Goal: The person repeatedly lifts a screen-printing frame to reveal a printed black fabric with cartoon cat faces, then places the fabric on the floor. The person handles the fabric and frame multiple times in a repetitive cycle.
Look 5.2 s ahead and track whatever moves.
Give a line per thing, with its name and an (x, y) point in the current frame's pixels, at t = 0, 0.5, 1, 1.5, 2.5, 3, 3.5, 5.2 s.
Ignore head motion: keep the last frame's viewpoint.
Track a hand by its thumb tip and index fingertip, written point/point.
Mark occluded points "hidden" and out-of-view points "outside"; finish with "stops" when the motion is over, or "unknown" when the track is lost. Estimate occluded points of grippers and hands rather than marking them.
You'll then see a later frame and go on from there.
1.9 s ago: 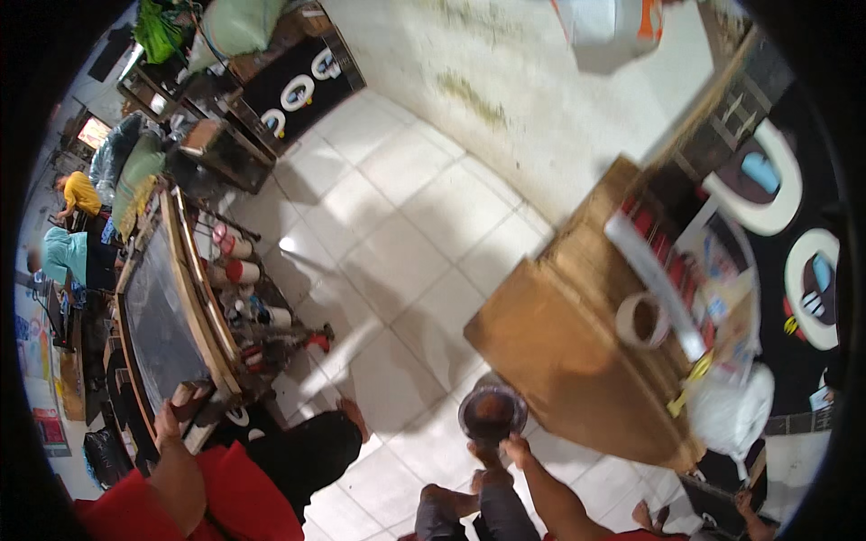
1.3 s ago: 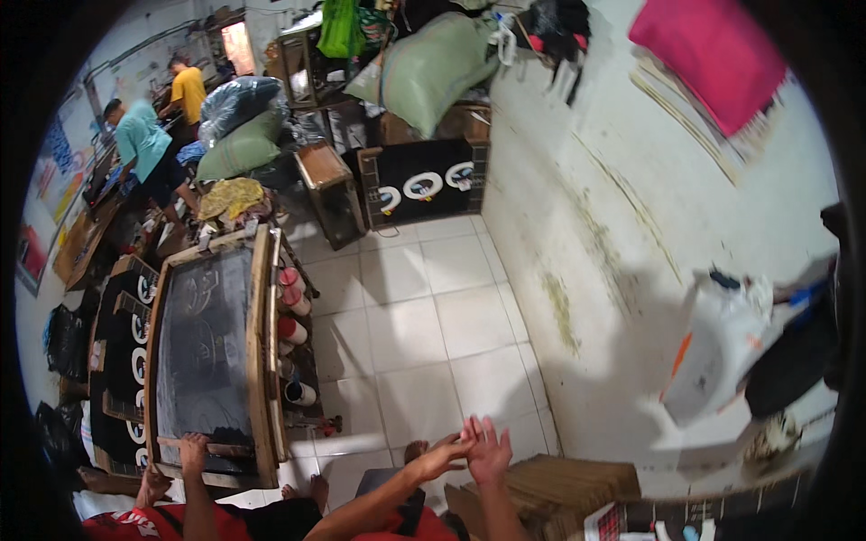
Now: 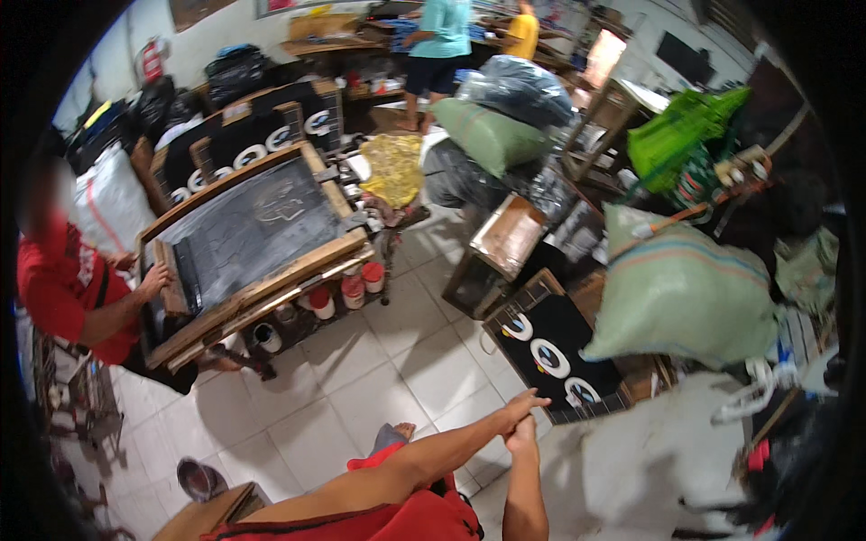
left hand: (540, 404)/(532, 406) (515, 329)/(507, 328) (528, 383)/(515, 368) unknown
right hand: (525, 404)/(516, 397) (512, 331)/(510, 339) (538, 453)/(538, 445) (527, 377)/(524, 374) (467, 448)/(467, 451) (453, 430)/(453, 428) (478, 454)/(480, 457) (442, 466)/(443, 466)

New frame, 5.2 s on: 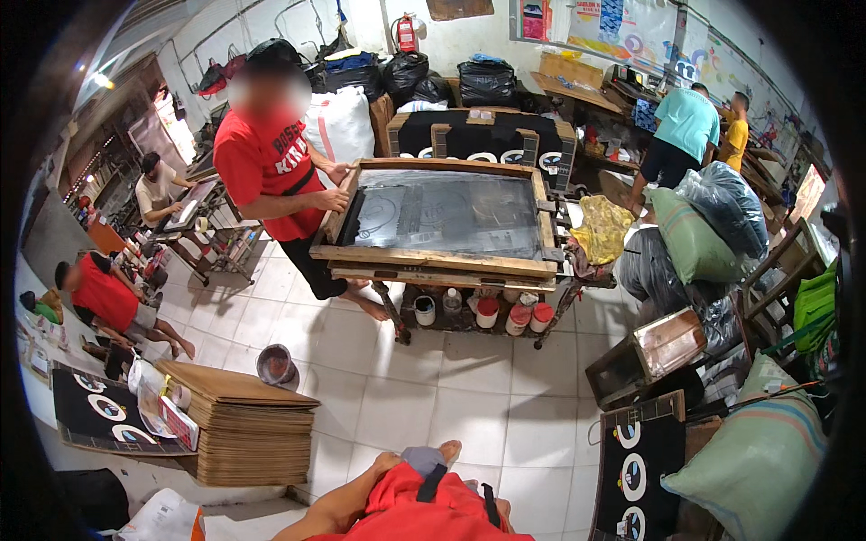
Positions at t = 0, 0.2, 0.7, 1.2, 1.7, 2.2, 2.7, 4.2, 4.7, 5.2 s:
board with black cat-print fabric: hidden hidden hidden hidden (438, 248) (436, 227) (436, 217) (475, 418) (522, 453) (548, 469)
left hand: (404, 462)/(398, 463) (408, 450)/(404, 457) (417, 384)/(416, 388) (440, 383)/(439, 388) (441, 253)/(444, 257) (434, 273)/(437, 282) (436, 267)/(436, 266) (379, 474)/(396, 464) (422, 428)/(434, 424) (454, 380)/(471, 402)
right hand: (482, 499)/(482, 500) (490, 505)/(493, 503) (503, 490)/(500, 495) (503, 488)/(502, 492) (541, 475)/(541, 476) (513, 463)/(512, 464) (526, 465)/(527, 465) (617, 429)/(625, 405) outside outside

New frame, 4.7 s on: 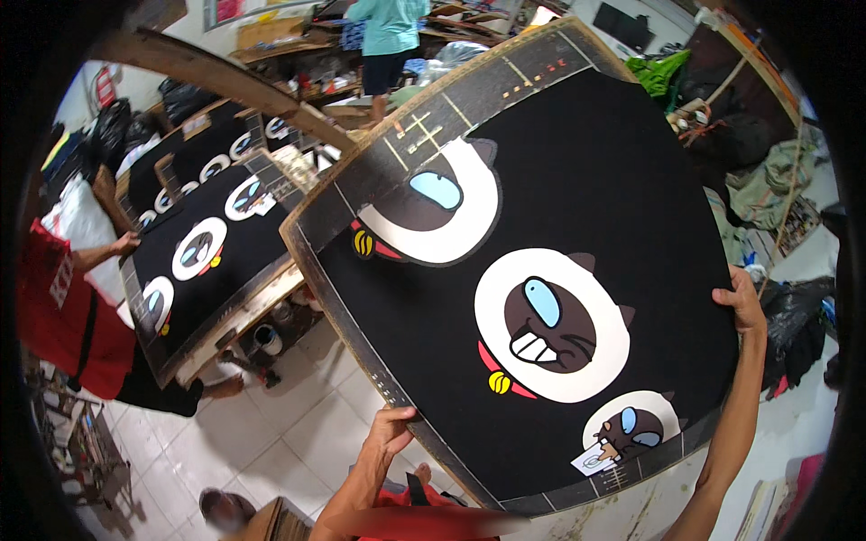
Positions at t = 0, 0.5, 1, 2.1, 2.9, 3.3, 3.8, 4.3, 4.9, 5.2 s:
board with black cat-print fabric: (541, 304) (575, 292) (573, 294) (591, 317) (576, 376) (568, 430) (599, 420) (606, 405) (614, 400) (624, 392)
left hand: (412, 408)/(414, 395) (391, 335)/(423, 340) (395, 322)/(425, 331) (425, 304)/(453, 316) (288, 425)/(282, 440) (300, 389)/(296, 401) (324, 444)/(318, 455) (334, 427)/(324, 438) (345, 437)/(338, 446) (349, 435)/(343, 442)
right hand: (715, 294)/(704, 268) (737, 353)/(735, 329) (738, 368)/(736, 345) (751, 394)/(755, 355) (587, 434)/(600, 432) (568, 466)/(577, 467) (597, 453)/(604, 452) (604, 436)/(610, 437) (599, 456)/(614, 454) (591, 463)/(611, 457)

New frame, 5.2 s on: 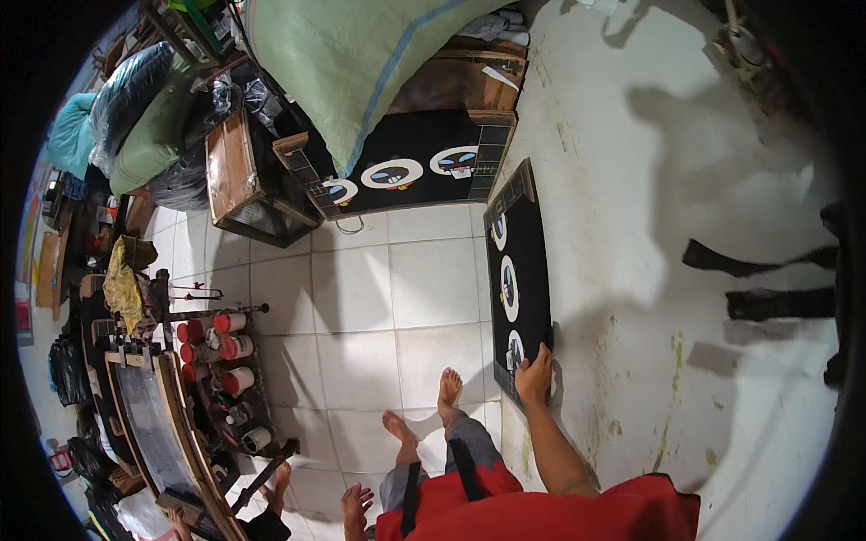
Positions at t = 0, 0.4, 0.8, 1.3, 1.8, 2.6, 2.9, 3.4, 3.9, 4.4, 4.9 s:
board with black cat-print fabric: (518, 288) (518, 288) (519, 287) (520, 290) (488, 291) stops
board with black cat-print fabric: hidden hidden hidden hidden hidden hidden hidden hidden hidden (206, 463) (183, 458)
left hand: (357, 485)/(360, 486) (357, 498)/(360, 498) (360, 499)/(363, 498) (360, 490)/(362, 489) (369, 483)/(374, 480) (317, 462)/(320, 461) (331, 453)/(336, 453) (378, 464)/(384, 465) (360, 464)/(364, 462) (232, 468)/(233, 463) (223, 467)/(225, 464)
right hand: (531, 361)/(547, 344) (544, 374)/(551, 365) (540, 373)/(551, 364) (529, 380)/(541, 364) (482, 379)/(482, 361) (460, 417)/(464, 409) (478, 407)/(481, 403) (452, 342)/(450, 340) (457, 360)/(457, 360) (417, 353)/(415, 348) (407, 371)/(407, 365)

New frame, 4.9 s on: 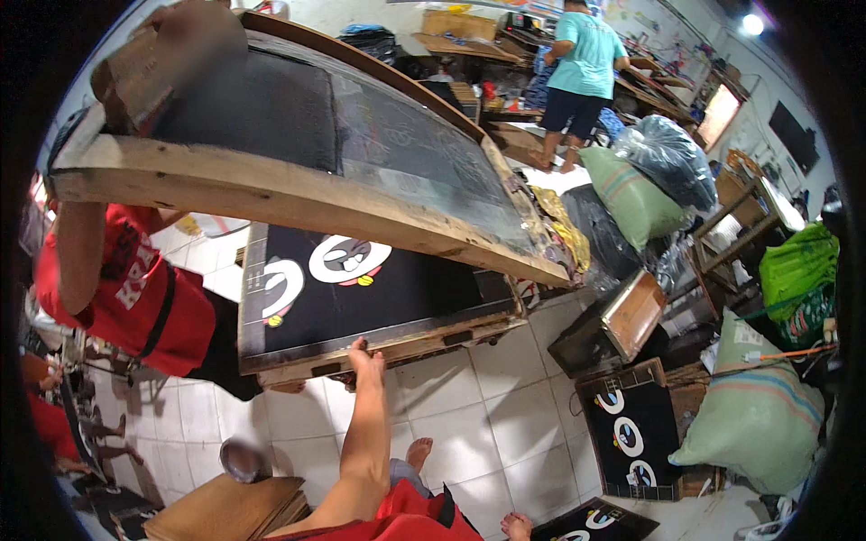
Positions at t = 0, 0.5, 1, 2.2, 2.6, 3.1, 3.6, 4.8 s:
board with black cat-print fabric: (359, 277) (352, 300) (435, 488) outside outside outside outside outside
left hand: (359, 335)/(362, 338) (362, 377)/(355, 381) outside outside/(494, 535) (488, 540)/(507, 532) (495, 540)/(515, 533) (497, 540)/(513, 534) (583, 456)/(587, 448)
right hand: (508, 516)/(510, 513) (541, 519)/(544, 513) (621, 536)/(628, 526) unknown

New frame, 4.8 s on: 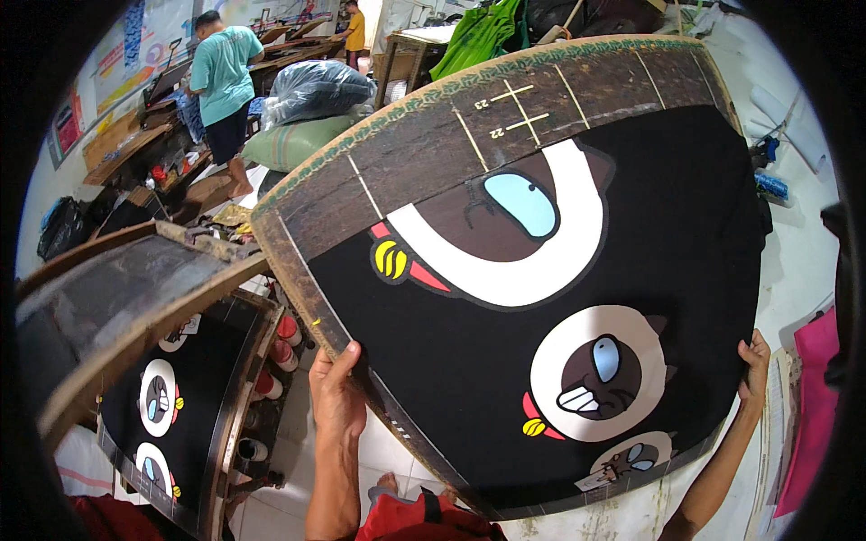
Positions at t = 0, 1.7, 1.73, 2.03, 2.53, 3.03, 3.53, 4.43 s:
board with black cat-print fabric: (582, 325) (573, 326) (571, 328) (523, 383) (520, 484) (538, 522) stops
left hand: (354, 343)/(354, 334) (371, 298)/(372, 294) (372, 299)/(373, 295) (381, 394)/(364, 388) outside (409, 533)/(398, 527) outside outside
right hand: (740, 337)/(741, 333) (728, 363)/(722, 346) (728, 366)/(721, 349) (596, 419)/(606, 418) (538, 509)/(541, 508) outside stops

